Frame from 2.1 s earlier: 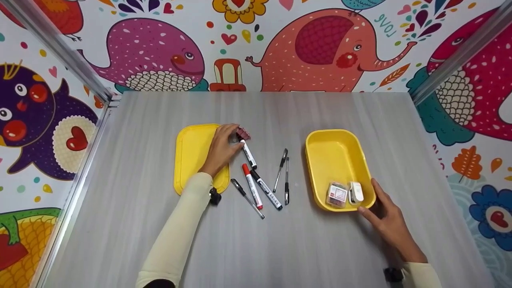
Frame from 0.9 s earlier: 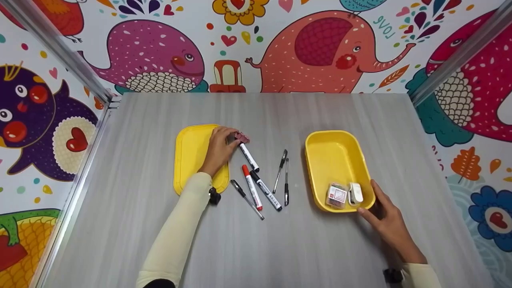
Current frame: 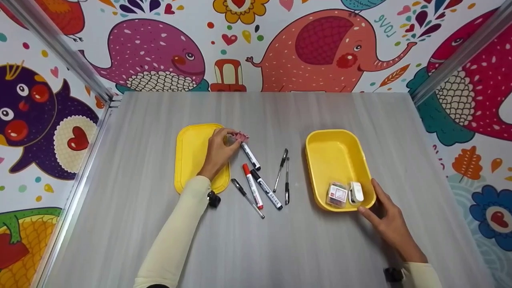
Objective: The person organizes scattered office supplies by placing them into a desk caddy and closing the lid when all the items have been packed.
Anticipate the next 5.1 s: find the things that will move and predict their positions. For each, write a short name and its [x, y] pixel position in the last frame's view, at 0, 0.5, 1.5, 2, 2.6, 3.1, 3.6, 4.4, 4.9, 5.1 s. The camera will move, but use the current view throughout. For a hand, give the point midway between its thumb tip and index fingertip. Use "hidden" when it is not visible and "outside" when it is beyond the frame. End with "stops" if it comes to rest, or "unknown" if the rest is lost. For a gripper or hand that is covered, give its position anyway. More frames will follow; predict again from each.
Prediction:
pink binder clips: [241, 138] [245, 141] [257, 148] [267, 152] [282, 160] [293, 167] [304, 173] [316, 180] [324, 183] [325, 184]
left hand: [239, 141] [244, 144] [258, 150] [266, 154] [281, 162] [293, 169] [303, 175] [317, 182] [325, 186] [326, 187]

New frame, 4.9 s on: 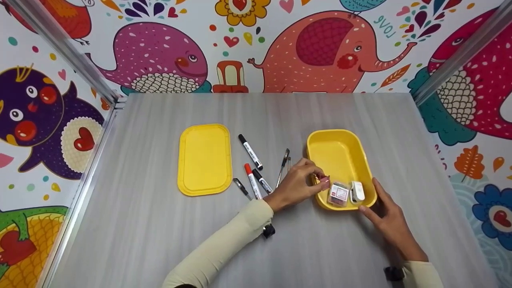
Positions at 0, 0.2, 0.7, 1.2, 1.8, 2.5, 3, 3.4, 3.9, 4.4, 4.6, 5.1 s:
left hand: [326, 185] [327, 186] [329, 188] [328, 188] [322, 181] [304, 174] [297, 174] [290, 173] [282, 171] [274, 171] [270, 169] [257, 167]

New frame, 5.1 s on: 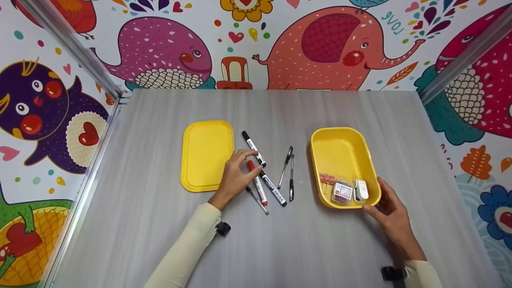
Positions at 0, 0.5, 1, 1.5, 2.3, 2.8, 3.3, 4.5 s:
left hand: [260, 164] [254, 159] [251, 154] [254, 153] stops

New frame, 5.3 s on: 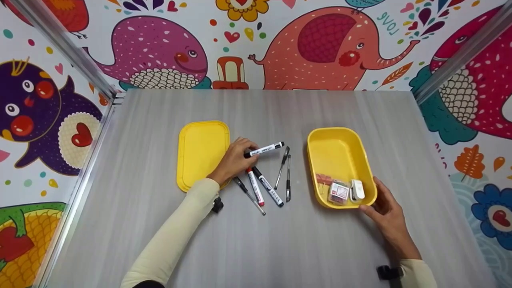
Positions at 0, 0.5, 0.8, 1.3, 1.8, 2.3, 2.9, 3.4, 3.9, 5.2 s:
white marker with black cap: [264, 150] [267, 152] [270, 154] [278, 155] [285, 154] [297, 153] [312, 156] [328, 160] [336, 164] [355, 182]
left hand: [259, 157] [262, 159] [265, 161] [273, 163] [281, 162] [292, 162] [307, 163] [321, 167] [329, 172] [345, 187]

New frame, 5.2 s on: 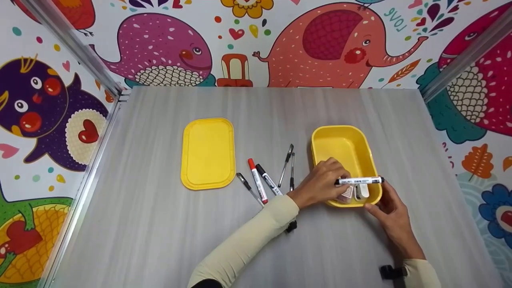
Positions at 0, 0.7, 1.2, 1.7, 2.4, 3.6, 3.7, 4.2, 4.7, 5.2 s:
white marker with black cap: [359, 181] [342, 171] stops
left hand: [349, 185] [345, 173] [337, 167] [321, 164] [305, 164] [270, 171] [270, 172] [269, 178] [270, 182] [271, 183]

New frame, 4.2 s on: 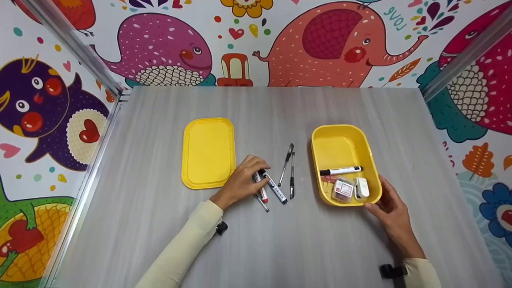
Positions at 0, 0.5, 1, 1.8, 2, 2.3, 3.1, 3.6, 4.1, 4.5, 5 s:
white marker with black cap: [272, 185] [272, 185] [274, 185] [276, 187] [277, 187] [279, 187] [285, 185] [289, 184] [290, 179] [293, 176] [300, 173]
left hand: [269, 178] [270, 181] [271, 182] [272, 186] [272, 186] [273, 187] [279, 187] [283, 188] [286, 185] [290, 181] [296, 178]

